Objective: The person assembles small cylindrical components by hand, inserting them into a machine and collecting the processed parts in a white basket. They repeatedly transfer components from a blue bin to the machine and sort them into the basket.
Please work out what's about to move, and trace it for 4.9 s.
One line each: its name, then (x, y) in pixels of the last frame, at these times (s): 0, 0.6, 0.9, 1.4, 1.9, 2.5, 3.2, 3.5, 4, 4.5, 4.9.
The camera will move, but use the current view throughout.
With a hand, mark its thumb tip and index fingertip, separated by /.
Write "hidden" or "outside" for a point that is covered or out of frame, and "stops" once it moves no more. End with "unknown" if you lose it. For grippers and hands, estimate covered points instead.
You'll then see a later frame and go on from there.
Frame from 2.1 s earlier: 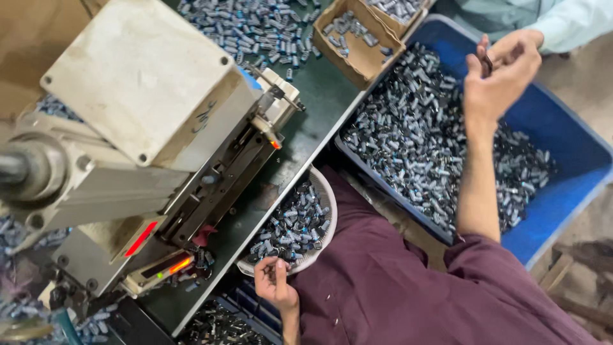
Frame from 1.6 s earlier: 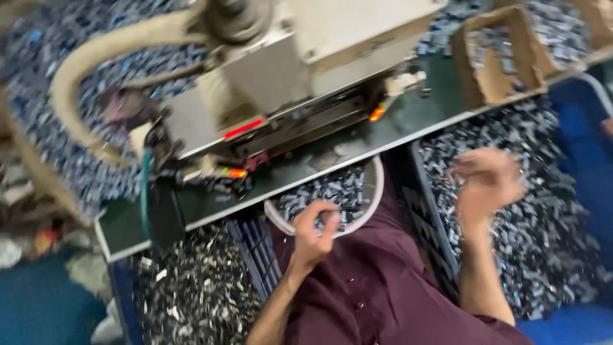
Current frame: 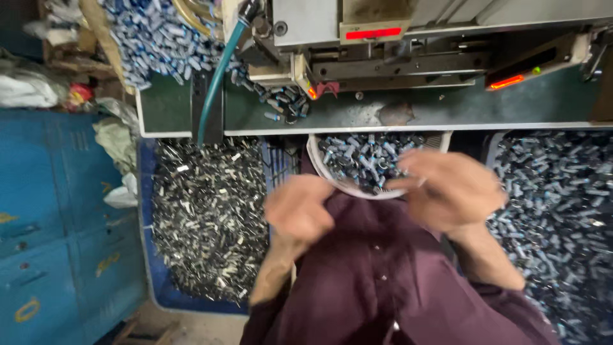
small blue-grey cylindrical component: hidden hidden hidden (371, 159) (408, 117) (392, 50) hidden hidden hidden hidden hidden
small blue-grey cylindrical component: hidden hidden hidden hidden hidden hidden hidden hidden (371, 154) (422, 96) (397, 49)
left hand: (323, 205)/(318, 193) (339, 177)/(339, 168) (349, 164)/(363, 149) (360, 160)/(359, 158) (353, 157)/(356, 152) (352, 153)/(353, 147) (344, 145)/(347, 143) (343, 147)/(346, 143) (363, 156)/(364, 147) (359, 156)/(357, 147) (348, 154)/(345, 149)
right hand: (480, 152)/(485, 145) (569, 85)/(573, 65) (430, 156)/(436, 139) (375, 159)/(377, 151) (418, 112)/(423, 112) (414, 56)/(403, 44) (573, 83)/(577, 66) (368, 168)/(374, 149) (378, 156)/(373, 146) (429, 96)/(441, 93) (408, 49)/(406, 48)

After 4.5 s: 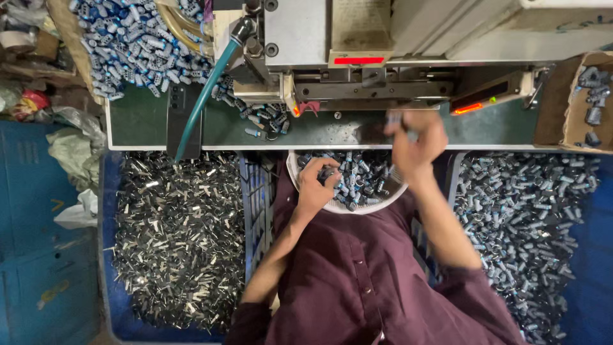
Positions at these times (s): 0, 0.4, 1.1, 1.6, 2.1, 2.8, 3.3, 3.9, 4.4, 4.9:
small blue-grey cylindrical component: (394, 119) (371, 77) hidden hidden hidden hidden hidden hidden hidden hidden
small blue-grey cylindrical component: hidden hidden hidden hidden (344, 177) (375, 79) (369, 80) hidden hidden hidden
left hand: (336, 173)/(335, 165) (326, 171)/(323, 166) (323, 173)/(322, 168) (335, 182)/(332, 177) (338, 186)/(333, 182) outside unknown
right hand: (400, 119)/(410, 117) (381, 77)/(379, 76) (516, 105)/(515, 94) (348, 187)/(350, 170) (344, 179)/(353, 173) (390, 77)/(395, 74) (385, 76)/(383, 71) (529, 112)/(546, 93) (522, 121)/(534, 102) (349, 177)/(353, 162)

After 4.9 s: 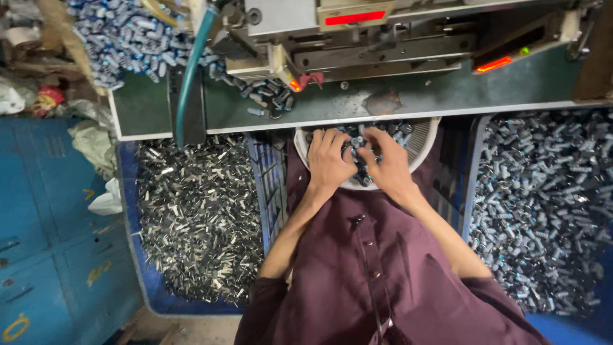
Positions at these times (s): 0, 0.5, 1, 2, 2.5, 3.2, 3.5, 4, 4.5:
small blue-grey cylindrical component: hidden hidden hidden hidden hidden hidden (382, 140) (379, 147) (375, 35)
left hand: (348, 150)/(347, 138) (349, 148)/(348, 143) (362, 190)/(364, 181) (319, 246)/(327, 239) unknown
right hand: (362, 150)/(366, 133) (355, 142)/(368, 135) (417, 54)/(419, 47) (556, 38)/(567, 26) (387, 147)/(388, 147) (376, 154)/(380, 141) (391, 141)/(388, 133) (379, 148)/(389, 141) (394, 39)/(396, 29)

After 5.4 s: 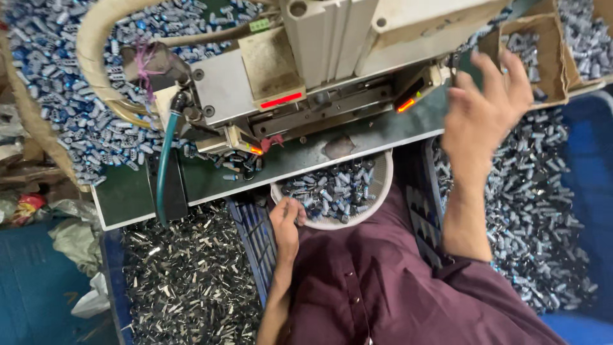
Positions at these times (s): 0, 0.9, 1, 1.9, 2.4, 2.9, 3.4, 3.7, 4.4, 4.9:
small blue-grey cylindrical component: hidden hidden hidden hidden hidden hidden hidden hidden (329, 182) (343, 130)
left hand: (293, 198)/(301, 209) (295, 208)/(290, 203) (291, 206)/(284, 207) (312, 209)/(318, 209) (308, 191)/(307, 189) (324, 187)/(314, 178) (326, 190)/(319, 182) (328, 192)/(321, 181) (315, 200)/(315, 195) (310, 198)/(300, 186)
right hand: (448, 88)/(451, 79) (304, 206)/(302, 197) (297, 206)/(299, 198) (339, 94)/(333, 90) (399, 106)/(416, 91) (445, 96)/(462, 76) (341, 171)/(338, 160) (346, 174)/(339, 167) (335, 176)/(339, 171) (346, 133)/(358, 124)

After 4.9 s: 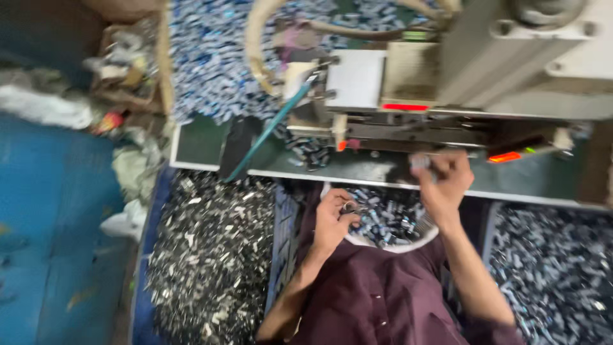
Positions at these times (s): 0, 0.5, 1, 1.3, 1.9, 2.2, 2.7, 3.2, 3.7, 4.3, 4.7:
small blue-grey cylindrical component: (419, 162) (410, 123) hidden hidden hidden hidden hidden hidden hidden hidden hidden
small blue-grey cylindrical component: hidden hidden hidden hidden (378, 215) (386, 206) (414, 122) hidden hidden hidden hidden
left hand: (358, 213)/(354, 198) (358, 209)/(361, 202) (355, 208)/(358, 202) (359, 206)/(360, 201) (370, 221)/(372, 211) (346, 229)/(346, 218) (336, 215)/(336, 210) (366, 204)/(365, 198) (385, 223)/(385, 213) (384, 219)/(383, 207) (383, 215)/(383, 208)
right hand: (420, 166)/(436, 161) (436, 143)/(428, 131) (549, 158)/(563, 152) (537, 188)/(542, 184) (384, 218)/(389, 211) (390, 208)/(398, 202) (429, 117)/(426, 117) (474, 156)/(481, 149) (565, 154)/(576, 142) (400, 215)/(397, 208) (392, 216)/(396, 209)

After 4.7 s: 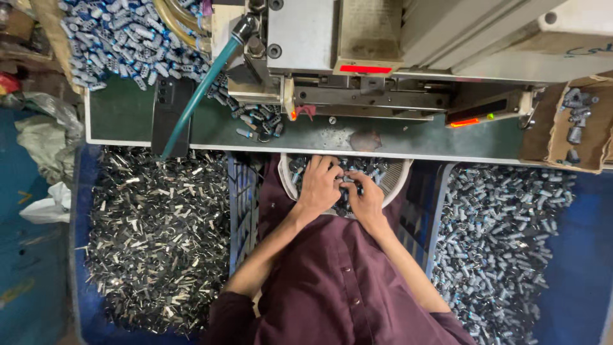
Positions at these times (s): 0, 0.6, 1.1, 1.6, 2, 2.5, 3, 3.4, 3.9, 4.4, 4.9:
small blue-grey cylindrical component: hidden hidden hidden hidden (349, 178) (349, 187) (371, 86) (366, 85) hidden hidden hidden
left hand: (339, 182)/(339, 174) (332, 180)/(332, 174) (331, 170)/(328, 171) (329, 176)/(332, 172) (331, 183)/(333, 175) (346, 186)/(342, 184) (335, 186)/(334, 179) (331, 184)/(329, 178) (330, 184)/(329, 177) (324, 175)/(325, 171) (323, 183)/(324, 179)
right hand: (348, 181)/(352, 174) (383, 83)/(384, 77) (540, 129)/(562, 118) (516, 132)/(515, 125) (351, 180)/(354, 173) (358, 180)/(364, 176) (402, 95)/(403, 91) (385, 83)/(383, 85) (424, 127)/(424, 100) (510, 115)/(506, 107) (346, 182)/(344, 171)

